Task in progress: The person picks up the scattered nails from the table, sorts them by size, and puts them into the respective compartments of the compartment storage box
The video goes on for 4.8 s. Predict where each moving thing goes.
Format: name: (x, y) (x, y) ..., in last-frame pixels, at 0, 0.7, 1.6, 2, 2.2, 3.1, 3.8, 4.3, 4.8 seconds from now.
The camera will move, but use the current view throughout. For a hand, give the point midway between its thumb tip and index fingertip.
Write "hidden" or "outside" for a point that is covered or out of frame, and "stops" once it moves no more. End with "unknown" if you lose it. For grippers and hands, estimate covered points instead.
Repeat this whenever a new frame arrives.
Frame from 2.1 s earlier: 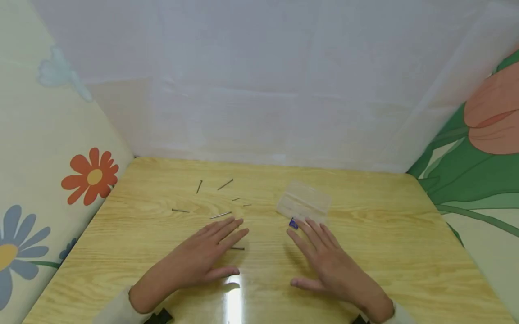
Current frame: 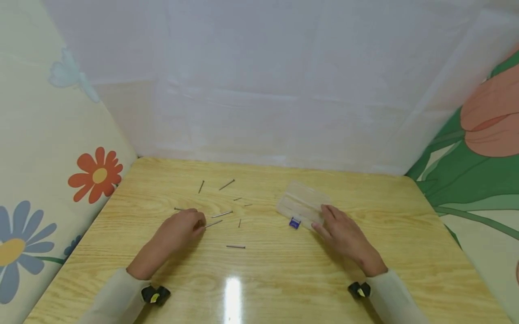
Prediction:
long dark nail: (212, 224) (213, 225) (238, 216) (265, 208) (275, 205) (291, 203) stops
left hand: (195, 228) (191, 228) (219, 218) (246, 208) (257, 204) (276, 198) (246, 200) (226, 206) (214, 214)

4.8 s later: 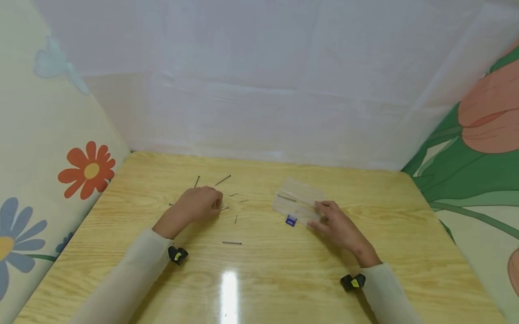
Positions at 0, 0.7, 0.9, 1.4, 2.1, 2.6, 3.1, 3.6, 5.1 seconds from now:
long dark nail: (222, 210) (222, 210) (222, 210) (222, 209) (231, 207) (246, 206) (264, 202) (279, 199) (288, 200)
left hand: (210, 210) (205, 210) (205, 210) (205, 211) (215, 209) (230, 208) (247, 204) (261, 199) (269, 195)

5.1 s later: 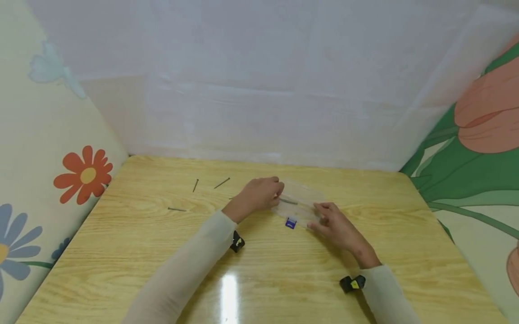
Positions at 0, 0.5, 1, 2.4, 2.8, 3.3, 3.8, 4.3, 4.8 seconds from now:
long dark nail: (222, 183) (222, 183) hidden (225, 186) (226, 186) (232, 185) (254, 186) (277, 191) (287, 194)
left hand: (269, 197) (251, 187) (226, 181) (207, 195) (207, 194) (215, 192) (237, 191) (260, 194) (270, 196)

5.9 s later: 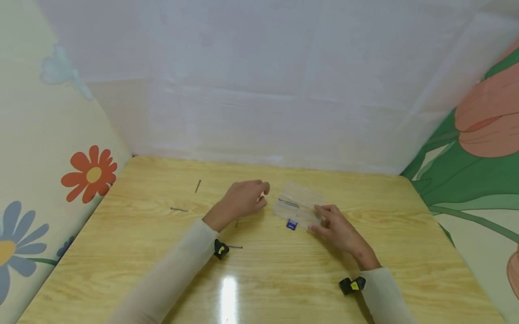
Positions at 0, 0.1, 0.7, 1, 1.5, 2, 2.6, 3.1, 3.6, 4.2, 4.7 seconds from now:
medium dark nail: (179, 210) (179, 210) (179, 210) (179, 210) (179, 210) (182, 208) (183, 208) (189, 206) (218, 204) (260, 208) (285, 210)
left hand: (255, 197) (250, 197) (209, 196) (189, 201) (171, 206) (168, 209) (166, 213) (175, 210) (206, 206) (244, 209) (268, 210)

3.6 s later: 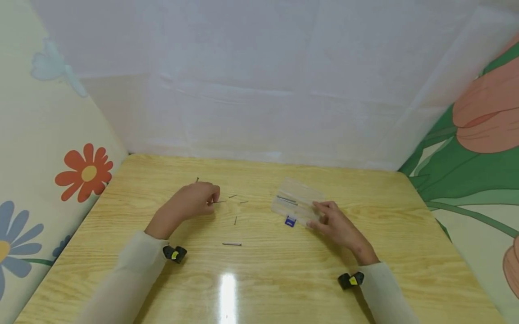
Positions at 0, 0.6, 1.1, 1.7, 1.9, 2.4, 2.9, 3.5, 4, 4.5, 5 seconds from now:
medium dark nail: (216, 202) (258, 206) (284, 208) (307, 214) stops
left hand: (204, 204) (242, 206) (267, 207) (290, 212) (294, 212) (280, 212) (254, 217) (233, 236) (221, 243) stops

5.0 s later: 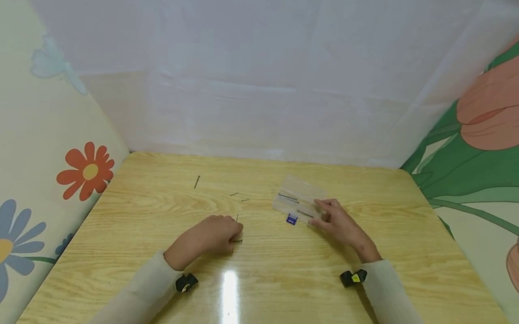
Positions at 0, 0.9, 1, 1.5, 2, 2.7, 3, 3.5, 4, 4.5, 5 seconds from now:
medium dark nail: (236, 240) (265, 225) (268, 226) (282, 214) (298, 210) (307, 214) stops
left hand: (220, 240) (255, 226) (258, 226) (271, 216) (281, 209) (297, 209) (294, 207) (269, 199) (236, 193) (207, 182) (194, 177)

